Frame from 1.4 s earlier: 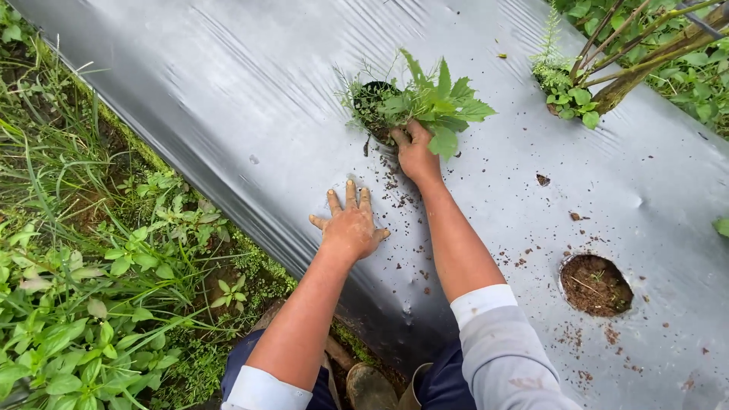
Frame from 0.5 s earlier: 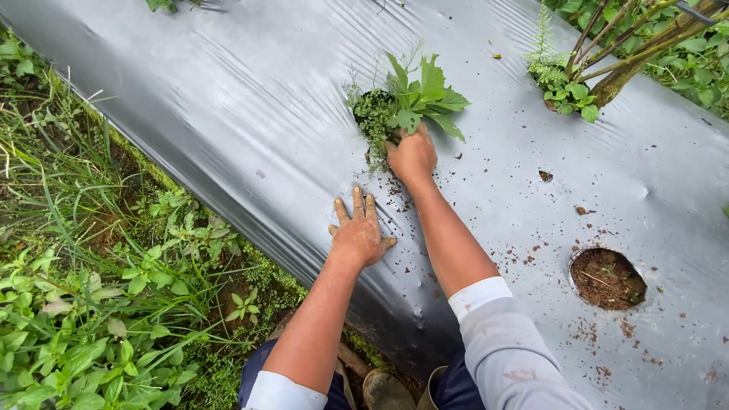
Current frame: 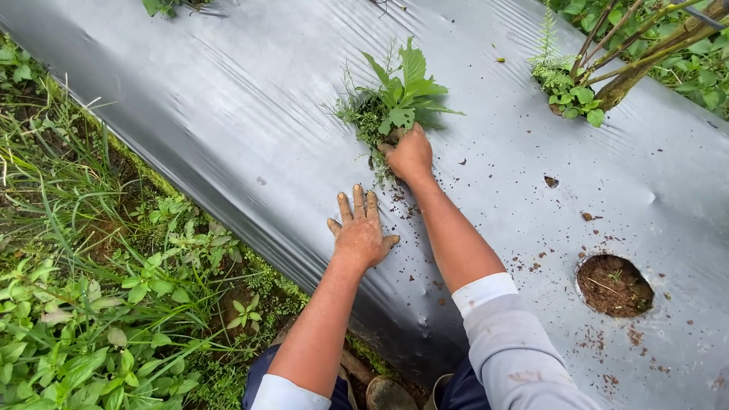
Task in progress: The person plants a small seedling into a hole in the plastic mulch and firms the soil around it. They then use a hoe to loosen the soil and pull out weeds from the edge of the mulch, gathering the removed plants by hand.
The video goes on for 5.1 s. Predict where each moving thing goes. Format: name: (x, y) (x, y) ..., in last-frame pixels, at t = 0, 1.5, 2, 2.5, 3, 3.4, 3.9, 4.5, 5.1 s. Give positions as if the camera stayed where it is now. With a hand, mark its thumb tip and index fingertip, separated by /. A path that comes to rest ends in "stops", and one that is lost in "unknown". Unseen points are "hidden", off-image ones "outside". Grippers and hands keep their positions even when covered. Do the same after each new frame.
leafy green weed clump with roots: (393, 105) (364, 98) (365, 102) (354, 96) (381, 88) (370, 106) (387, 95) (389, 101) (352, 112)
right hand: (380, 146)/(396, 140) (404, 135)/(398, 107) (404, 141)/(398, 134) (386, 122)/(381, 104) (397, 116)/(397, 102) (401, 132)/(408, 132) (416, 113)/(413, 103) (417, 122)/(416, 108) (387, 119)/(377, 121)

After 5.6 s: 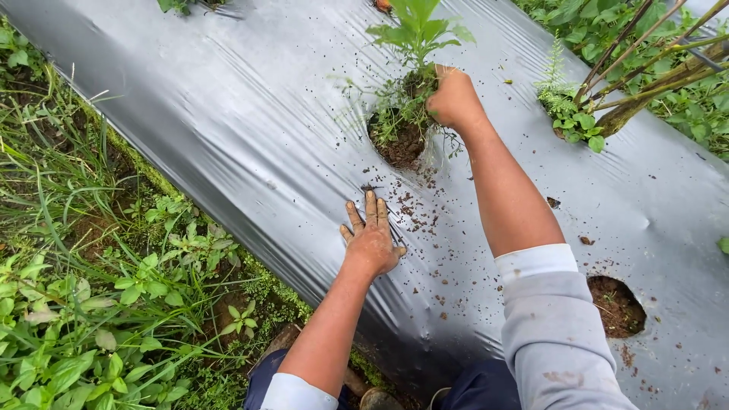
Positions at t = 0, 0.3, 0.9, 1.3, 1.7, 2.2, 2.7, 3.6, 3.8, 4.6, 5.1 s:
leafy green weed clump with roots: (415, 74) (370, 116) (439, 77) (447, 64) (387, 111) (422, 102) (474, 193) outside outside outside outside
left hand: (405, 248)/(378, 200) (403, 250)/(379, 199) (404, 248)/(379, 197) (405, 249)/(380, 196) (405, 247)/(382, 200) (411, 233)/(386, 193) (389, 209)/(388, 197) (544, 377)/(545, 350) outside outside outside
right hand: (441, 99)/(429, 84) (411, 143)/(390, 125) (452, 114)/(450, 73) (434, 67)/(445, 54) (417, 131)/(401, 108) (452, 127)/(445, 102) (492, 225)/(496, 223) outside outside outside outside

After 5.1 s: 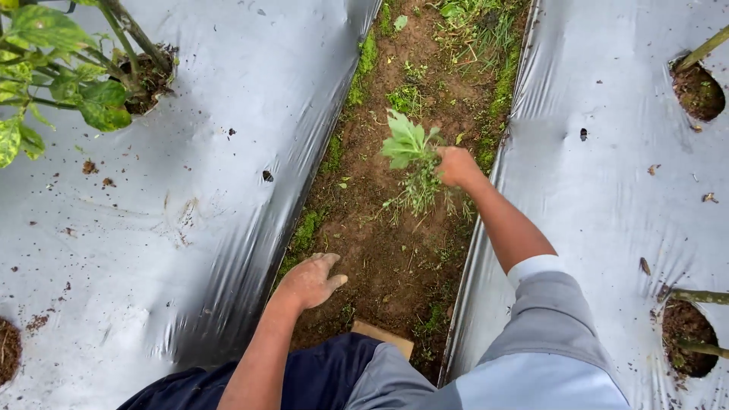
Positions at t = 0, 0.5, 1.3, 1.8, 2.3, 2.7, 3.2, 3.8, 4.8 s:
leafy green weed clump with roots: (417, 165) (478, 1) hidden hidden hidden hidden hidden hidden hidden
left hand: (346, 274)/(338, 257) (324, 275)/(312, 256) outside outside outside outside outside outside outside
right hand: (432, 174)/(433, 156) (355, 199)/(362, 212) outside outside outside outside outside outside outside

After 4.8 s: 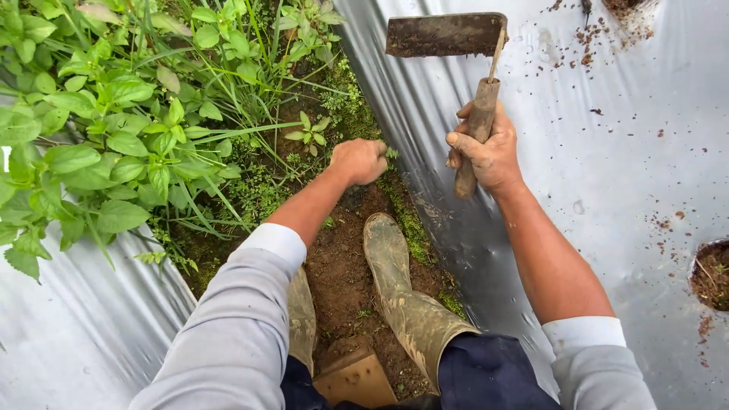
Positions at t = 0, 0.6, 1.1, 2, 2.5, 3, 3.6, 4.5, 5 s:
small hand hoe with wooden handle: (489, 83) (490, 93) (479, 94) (467, 96) (468, 96) (476, 96) (484, 97) (401, 69) (388, 112)
left hand: (380, 161)/(380, 163) (393, 165)/(379, 160) (396, 170)/(373, 167) (376, 158)/(368, 158) (380, 154)/(372, 158) (360, 131)/(352, 134) (352, 107)/(351, 101) (349, 144)/(348, 145) (361, 160)/(354, 157)
right hand: (445, 137)/(459, 119) (449, 135)/(464, 114) (448, 136)/(462, 115) (447, 137)/(461, 114) (443, 138)/(458, 115) (443, 138)/(456, 116) (441, 138)/(454, 115) (361, 109)/(378, 96) (350, 141)/(369, 129)

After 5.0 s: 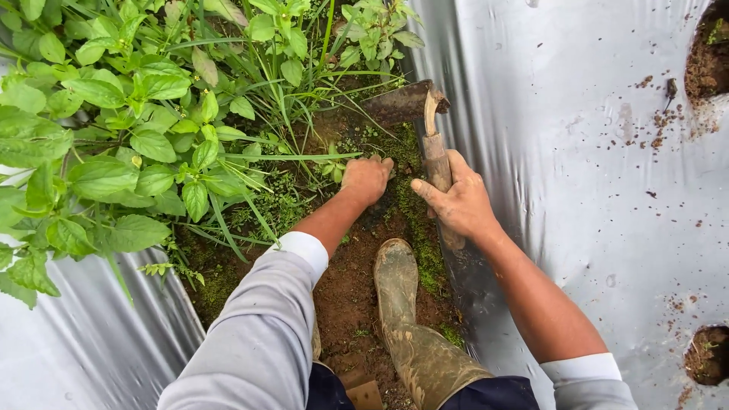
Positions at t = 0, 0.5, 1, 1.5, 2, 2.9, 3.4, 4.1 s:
small hand hoe with wooden handle: (433, 139) (452, 161) (449, 177) (440, 185) (434, 204) (384, 243) (386, 244) (380, 225)
left hand: (388, 177)/(380, 172) (340, 149)/(335, 137) (346, 151)/(348, 153) (341, 260)/(347, 225) (323, 205)/(330, 198) (315, 209)/(317, 210) (310, 213)/(313, 216) (310, 214)/(313, 217)
right hand: (410, 181)/(429, 168) (429, 199)/(447, 185) (426, 211)/(445, 194) (420, 222)/(435, 206) (441, 247)/(448, 217) (354, 249)/(361, 249) (359, 256)/(365, 254) (348, 233)/(357, 231)

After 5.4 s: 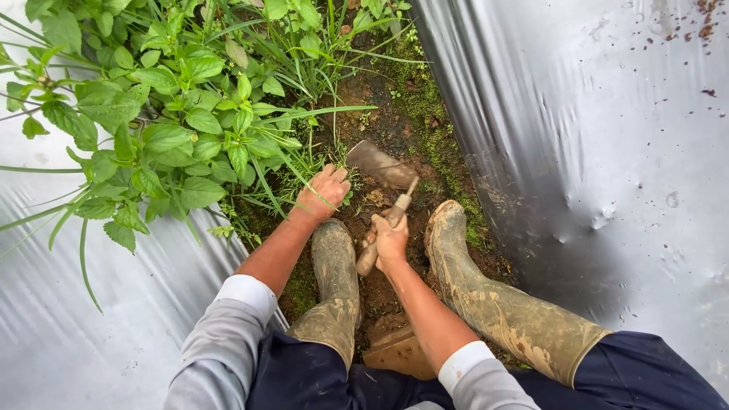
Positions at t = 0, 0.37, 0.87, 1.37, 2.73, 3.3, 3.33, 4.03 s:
small hand hoe with wooden handle: (403, 200) (399, 189) (385, 185) (389, 179) (399, 189) (382, 197) (386, 196) (390, 192)
left hand: (339, 193)/(341, 191) (317, 198)/(317, 197) (307, 200)/(309, 202) (307, 200)/(316, 175) (274, 208)/(278, 197) (292, 228)/(311, 183) (295, 227)/(308, 184) (325, 206)/(316, 170)
right hand: (374, 217)/(382, 213) (366, 204)/(376, 201) (365, 203)/(374, 198) (364, 198)/(373, 194) (363, 203)/(373, 200) (360, 218)/(369, 215) (364, 216)/(373, 213) (375, 212)/(383, 206)

